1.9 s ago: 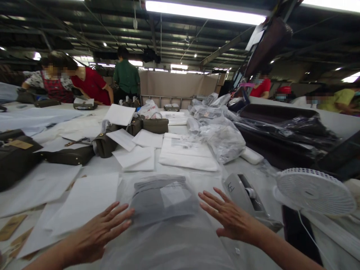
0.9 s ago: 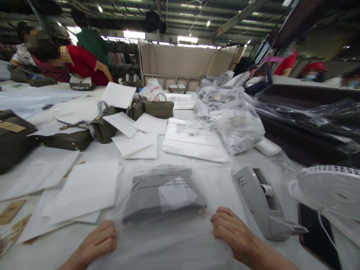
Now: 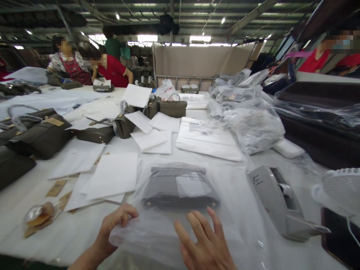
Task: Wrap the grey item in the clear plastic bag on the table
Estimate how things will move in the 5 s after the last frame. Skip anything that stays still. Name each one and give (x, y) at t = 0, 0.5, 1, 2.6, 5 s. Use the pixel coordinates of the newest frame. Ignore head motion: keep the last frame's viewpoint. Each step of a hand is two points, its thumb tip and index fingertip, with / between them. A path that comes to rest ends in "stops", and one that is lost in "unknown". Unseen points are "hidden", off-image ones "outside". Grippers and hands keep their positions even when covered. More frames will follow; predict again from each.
clear plastic bag with grey handbag inside: (179, 202) (174, 204) (175, 210) (175, 200) (172, 201)
left hand: (129, 222)/(120, 228) (132, 228)/(136, 226) (125, 238)/(128, 233) (125, 203)/(127, 214) (196, 242)/(202, 218)
right hand: (184, 235)/(177, 221) (210, 260)/(191, 241) unknown

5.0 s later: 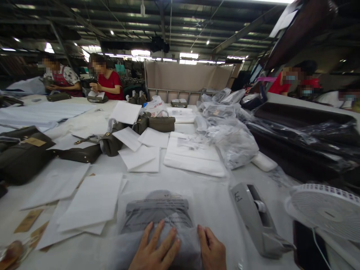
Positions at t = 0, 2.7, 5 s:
left hand: outside/(182, 245) (175, 259)/(179, 237) unknown
right hand: (199, 226)/(199, 240) (259, 263)/(257, 268) (271, 230)/(266, 235)

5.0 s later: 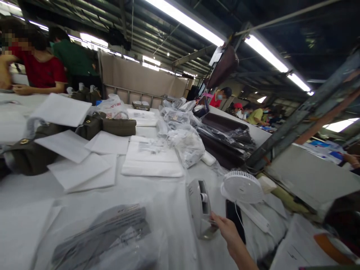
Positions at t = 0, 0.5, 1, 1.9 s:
right hand: (211, 212)/(209, 217) (215, 238)/(213, 243) (138, 249)/(141, 256) outside/(67, 268)

